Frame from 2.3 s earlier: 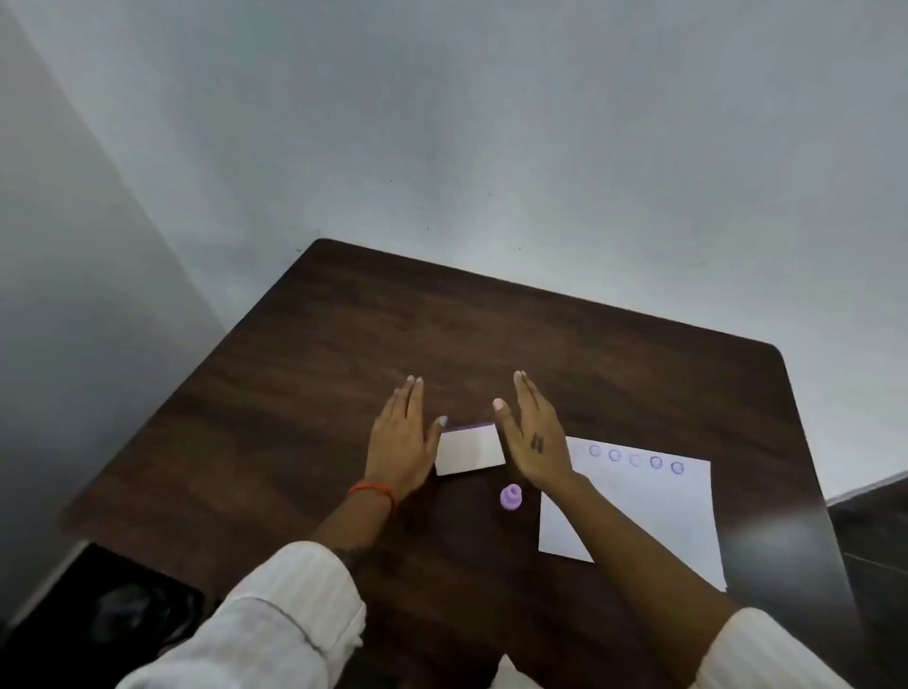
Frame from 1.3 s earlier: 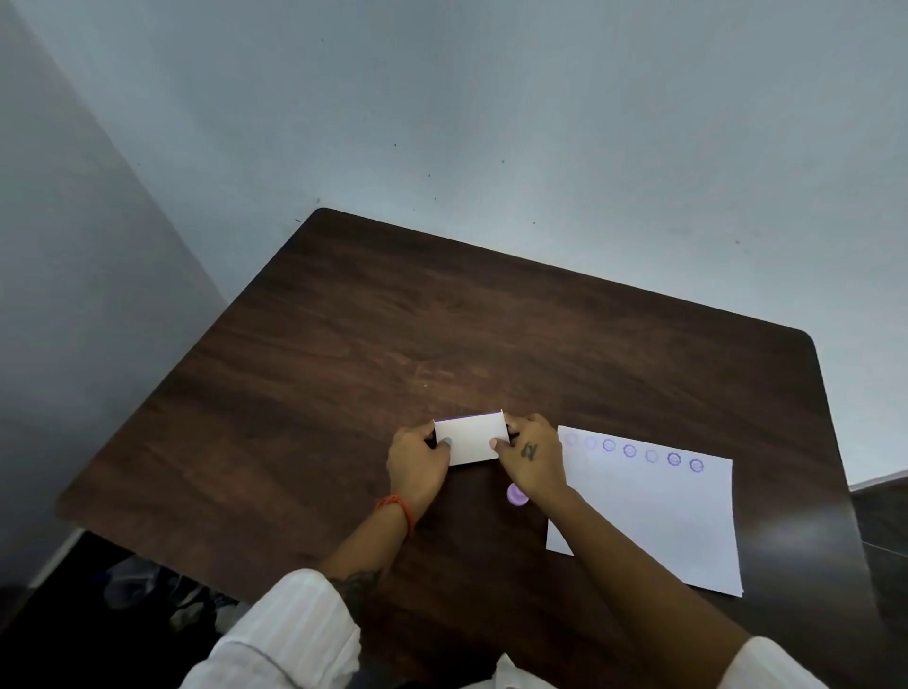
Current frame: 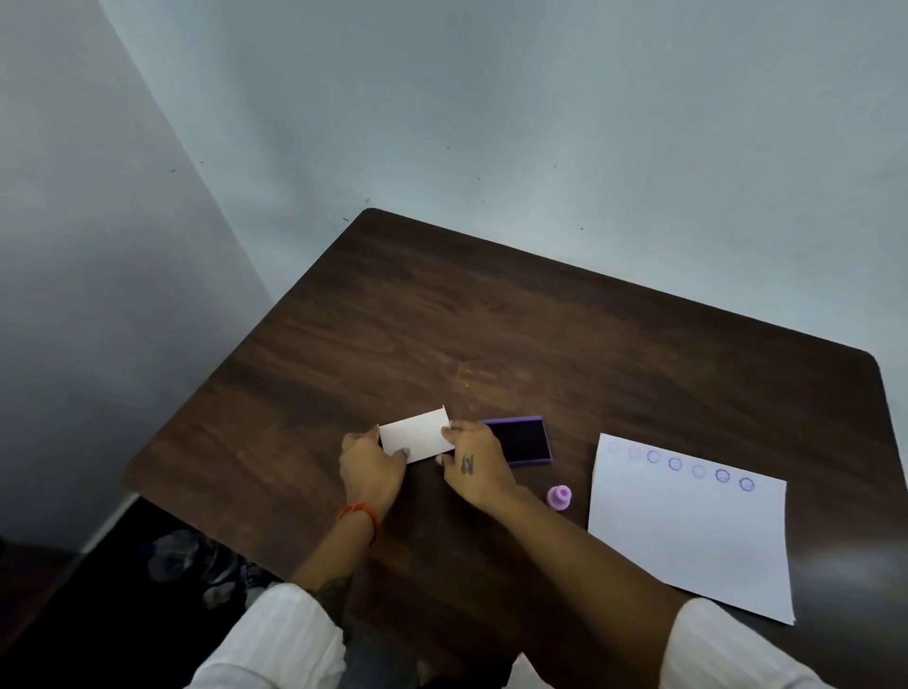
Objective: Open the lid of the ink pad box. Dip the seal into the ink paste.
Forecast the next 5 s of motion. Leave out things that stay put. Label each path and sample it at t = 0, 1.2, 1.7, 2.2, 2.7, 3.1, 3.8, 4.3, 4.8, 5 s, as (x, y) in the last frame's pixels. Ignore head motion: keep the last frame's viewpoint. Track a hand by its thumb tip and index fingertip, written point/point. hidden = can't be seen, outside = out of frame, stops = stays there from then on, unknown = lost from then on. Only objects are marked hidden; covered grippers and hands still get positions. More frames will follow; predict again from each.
small purple seal: (560, 496) (558, 497) (568, 489) (574, 488) (580, 484) (592, 478) (573, 463) (500, 441) stops
left hand: (405, 450)/(383, 430) (548, 503)/(556, 484) (563, 504)/(562, 480) (566, 493)/(563, 470) (567, 492)/(561, 471) (560, 518)/(564, 502) (495, 458)/(479, 413) stops
right hand: (441, 455)/(446, 428) (553, 489)/(552, 491) (560, 490)/(562, 483) (566, 480)/(575, 475) (573, 480)/(569, 473) (597, 485)/(589, 476) (579, 469)/(570, 453) (506, 444)/(497, 433) (491, 456)/(490, 423) (499, 447)/(490, 430)

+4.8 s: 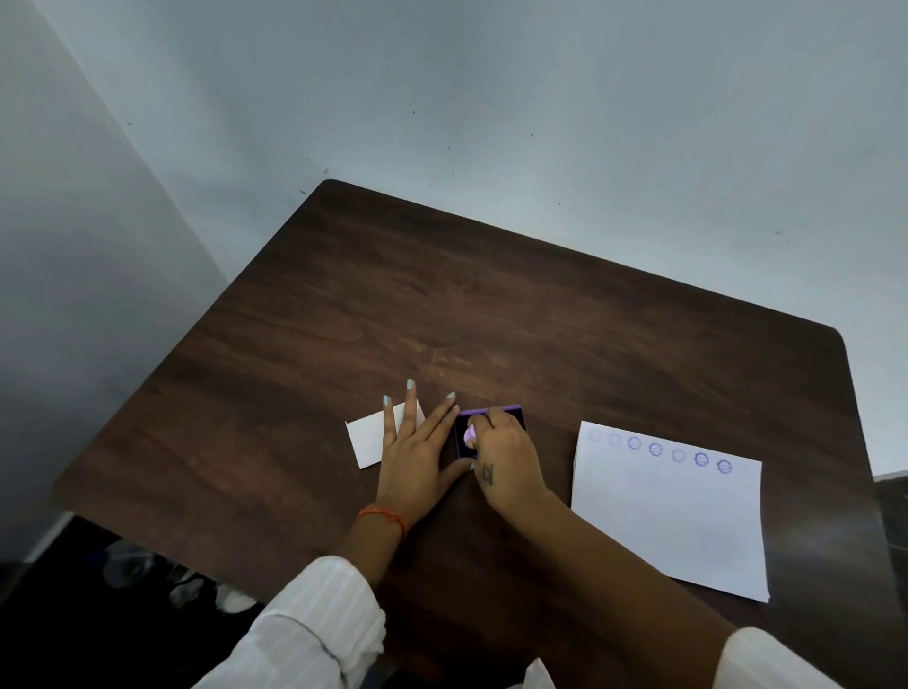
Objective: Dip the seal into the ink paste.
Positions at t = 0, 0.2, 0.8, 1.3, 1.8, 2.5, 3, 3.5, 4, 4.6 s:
small purple seal: (471, 436) (473, 438) (468, 439) (478, 428) (475, 426) (485, 437) (482, 437) (498, 422) stops
right hand: (470, 450)/(468, 415) (478, 441)/(468, 422) (476, 443)/(463, 412) (489, 435)/(476, 413) (479, 431)/(472, 410) (490, 437)/(479, 421) (487, 440)/(477, 417) (506, 423)/(498, 418) (502, 436)/(498, 406) (504, 425)/(498, 412)

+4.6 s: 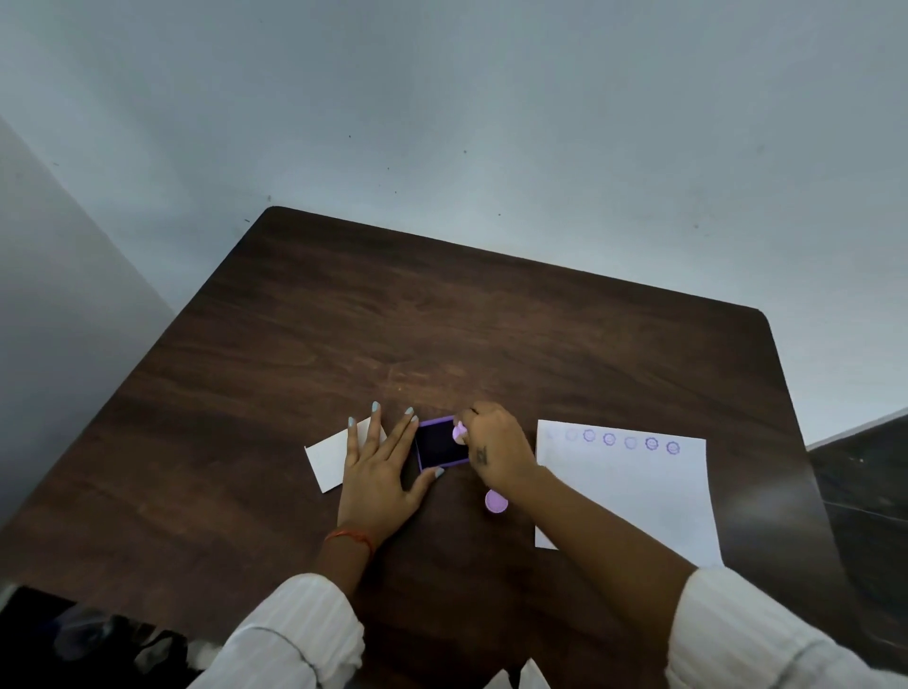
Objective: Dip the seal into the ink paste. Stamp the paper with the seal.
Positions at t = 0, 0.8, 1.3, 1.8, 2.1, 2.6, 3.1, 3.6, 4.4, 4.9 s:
small purple seal: (460, 432) (672, 481) (733, 476) (716, 456) (699, 449) (683, 447) (675, 448) (676, 449) (714, 433) (560, 480)
left hand: (440, 465)/(416, 414) (548, 475)/(528, 408) (673, 485)/(667, 420) (659, 484)/(653, 422) (657, 484)/(651, 423) (659, 485)/(650, 423) (660, 483)/(652, 422) (660, 484)/(653, 423) (641, 454)/(625, 385) (509, 514)/(497, 453)
right hand: (463, 432)/(458, 420) (678, 488)/(661, 471) (733, 481)/(719, 470) (711, 451)/(709, 448) (695, 441)/(694, 442) (678, 446)/(685, 441) (674, 453)/(681, 441) (673, 456)/(680, 440) (715, 434)/(703, 433) (563, 478)/(553, 474)

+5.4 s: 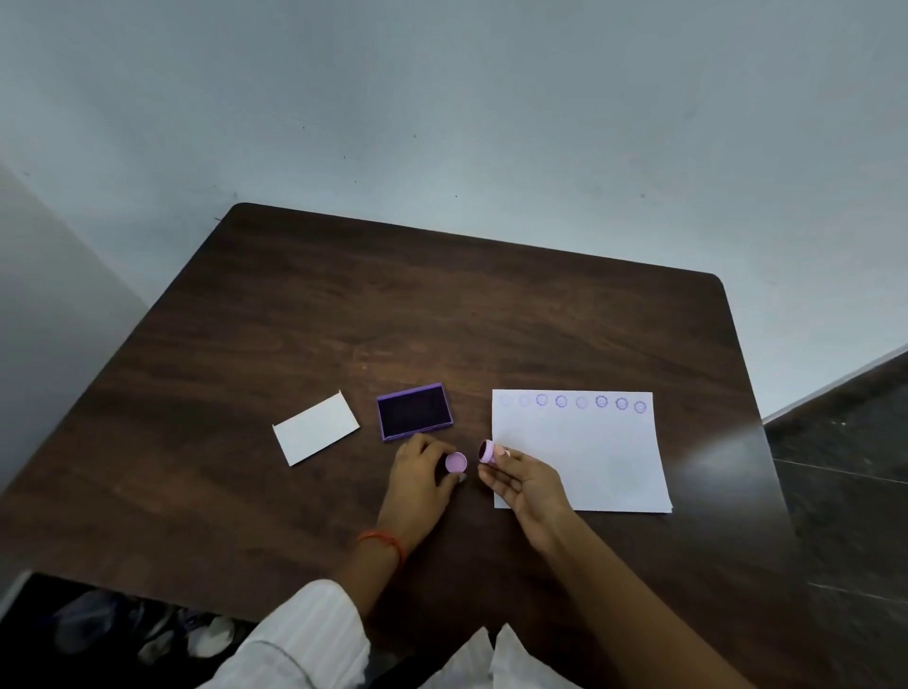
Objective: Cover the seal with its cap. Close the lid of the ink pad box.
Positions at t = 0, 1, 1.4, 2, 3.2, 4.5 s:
small purple seal: (490, 452) (476, 454) (472, 455) (474, 455) (467, 447) (458, 448)
left hand: (458, 472)/(456, 447) (469, 465)/(465, 443) (467, 464)/(462, 440) (472, 470)/(464, 448) (451, 475)/(442, 432) (309, 456)/(283, 414)
right hand: (491, 451)/(485, 446) (464, 453)/(463, 444) (472, 445)/(471, 438) (469, 448)/(468, 450) (456, 454)/(465, 444) (336, 444)/(318, 392)

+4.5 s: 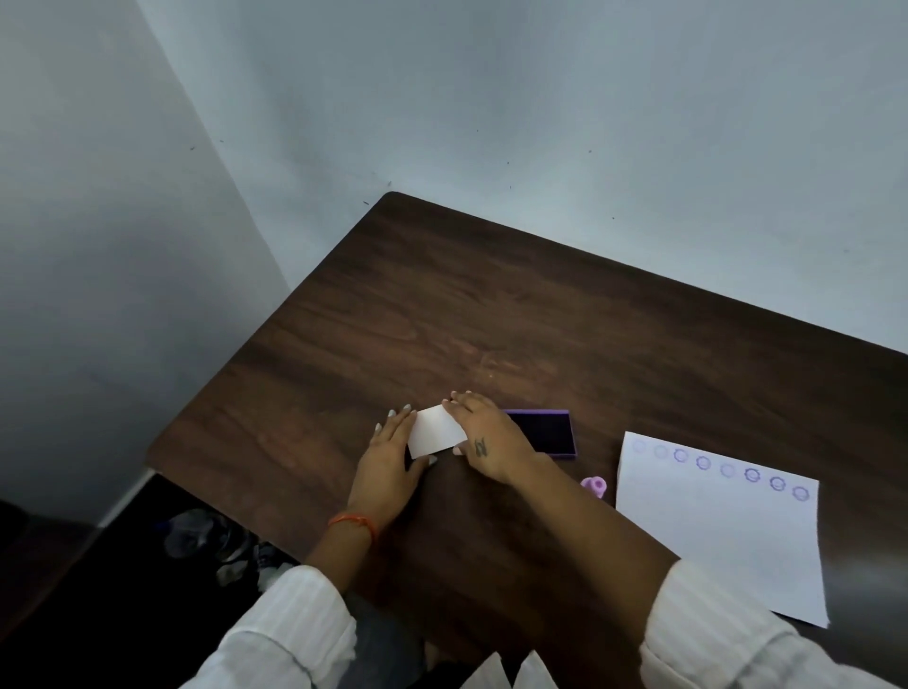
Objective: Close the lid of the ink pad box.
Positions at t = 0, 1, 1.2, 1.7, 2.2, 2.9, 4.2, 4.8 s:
white ink pad lid: (434, 430) (539, 424) (538, 431) (538, 437) (540, 438) (540, 441) stops
left hand: (429, 452)/(411, 405) (524, 440)/(515, 385) (522, 449)/(515, 395) (522, 456)/(514, 403) (523, 460)/(515, 401) (519, 449)/(495, 410) (503, 441)/(496, 426) (508, 428)/(501, 427)
right hand: (457, 447)/(447, 391) (556, 438)/(558, 390) (554, 447)/(556, 398) (553, 454)/(556, 405) (557, 458)/(557, 406) (556, 462)/(564, 416) stops

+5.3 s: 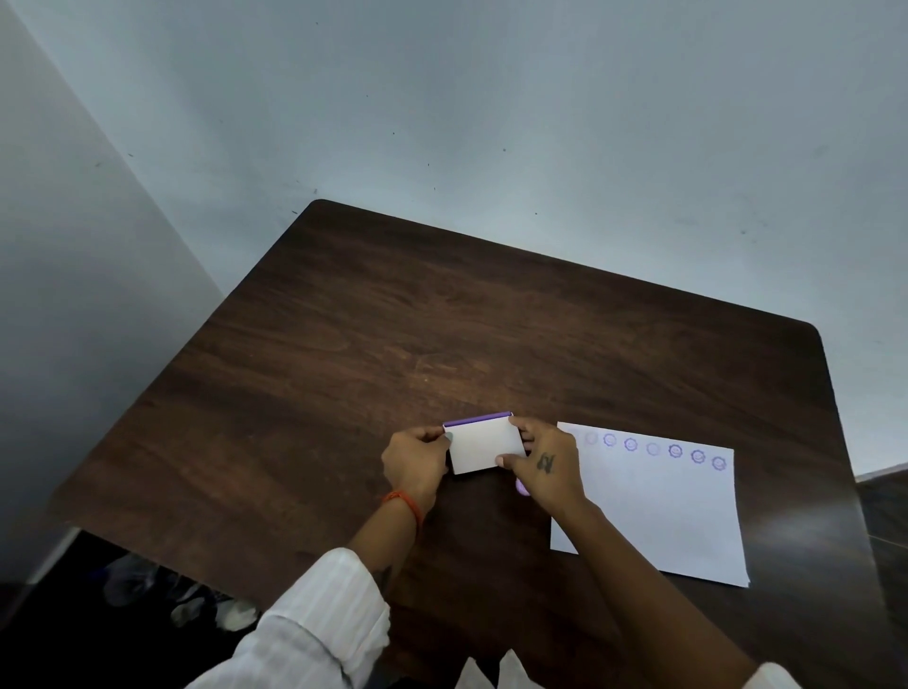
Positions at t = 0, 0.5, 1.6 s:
right hand: (498, 457)/(514, 417) (515, 435)/(522, 417) (514, 427)/(521, 418)

